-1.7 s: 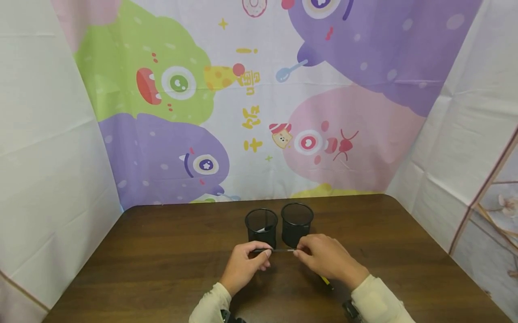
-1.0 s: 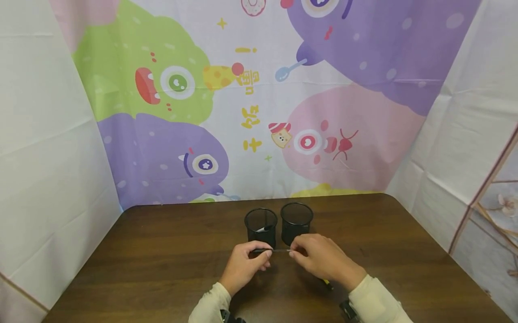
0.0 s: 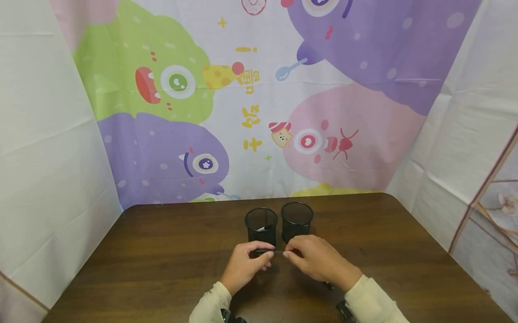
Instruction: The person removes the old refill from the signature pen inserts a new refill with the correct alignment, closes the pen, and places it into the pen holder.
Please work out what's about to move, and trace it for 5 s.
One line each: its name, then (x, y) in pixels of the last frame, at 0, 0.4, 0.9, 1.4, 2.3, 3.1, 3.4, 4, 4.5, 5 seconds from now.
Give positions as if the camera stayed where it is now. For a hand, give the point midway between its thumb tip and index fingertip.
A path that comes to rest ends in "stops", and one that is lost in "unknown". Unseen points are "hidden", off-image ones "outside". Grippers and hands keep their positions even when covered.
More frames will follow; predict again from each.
clear thin pen refill: (274, 252) (275, 253) (275, 254) (275, 254) (275, 251) (278, 250) (280, 250) (285, 250) stops
right hand: (282, 251) (279, 252) (278, 252) (278, 252) (281, 249) (286, 248) (288, 247) (293, 249) (296, 250) (292, 253)

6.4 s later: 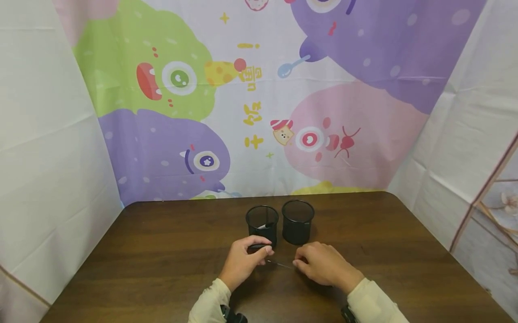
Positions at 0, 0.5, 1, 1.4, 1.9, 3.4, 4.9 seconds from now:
right hand: (291, 259) (290, 255) (295, 238) (296, 226) (294, 212) (300, 212) (301, 213)

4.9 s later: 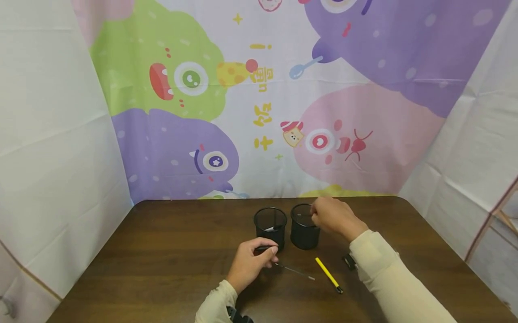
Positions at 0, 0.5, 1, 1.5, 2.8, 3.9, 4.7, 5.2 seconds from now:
dark ink pen refill: (308, 217) (310, 215) (312, 216) (312, 225) (314, 234) (298, 234) (295, 235) (290, 242)
right hand: (310, 216) (310, 214) (315, 216) (317, 226) (300, 239) (284, 235) stops

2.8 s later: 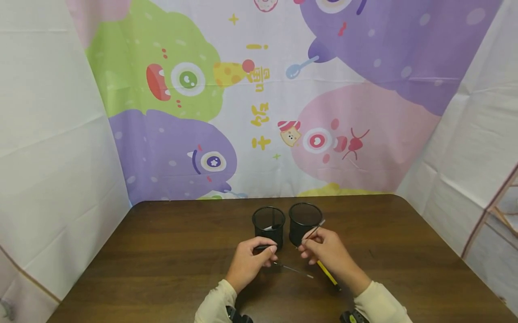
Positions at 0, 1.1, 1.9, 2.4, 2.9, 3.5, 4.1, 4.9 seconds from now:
dark ink pen refill: (312, 232) (296, 233) (293, 233) (288, 241) (288, 239) (284, 242) (281, 246) (281, 248)
right hand: (298, 237) (282, 234) (279, 236) (282, 237) (297, 229) (293, 233) (290, 238) (288, 240)

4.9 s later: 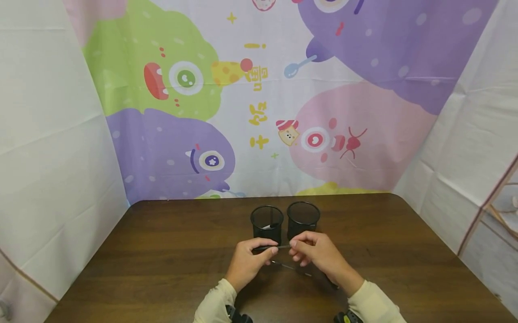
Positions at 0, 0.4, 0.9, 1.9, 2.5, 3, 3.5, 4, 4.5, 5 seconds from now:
yellow pen barrel: (325, 271) (325, 271) (325, 271) (325, 271) (325, 268) (324, 267) (322, 265) (320, 263) (318, 256) (316, 254)
right hand: (286, 239) (290, 238) (301, 244) (315, 261) (319, 262) (318, 264) (316, 262) (313, 258) (310, 251) (307, 249)

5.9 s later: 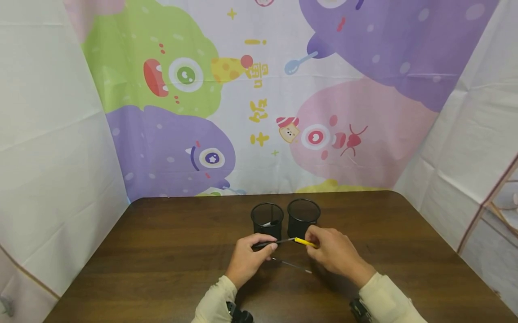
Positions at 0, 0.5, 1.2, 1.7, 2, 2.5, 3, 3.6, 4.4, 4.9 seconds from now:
yellow pen barrel: (312, 245) (310, 246) (306, 245) (300, 244) (297, 245) (297, 245) (296, 244) (295, 243) (296, 245) (296, 247)
right hand: (303, 241) (303, 242) (298, 243) (292, 242) (290, 243) stops

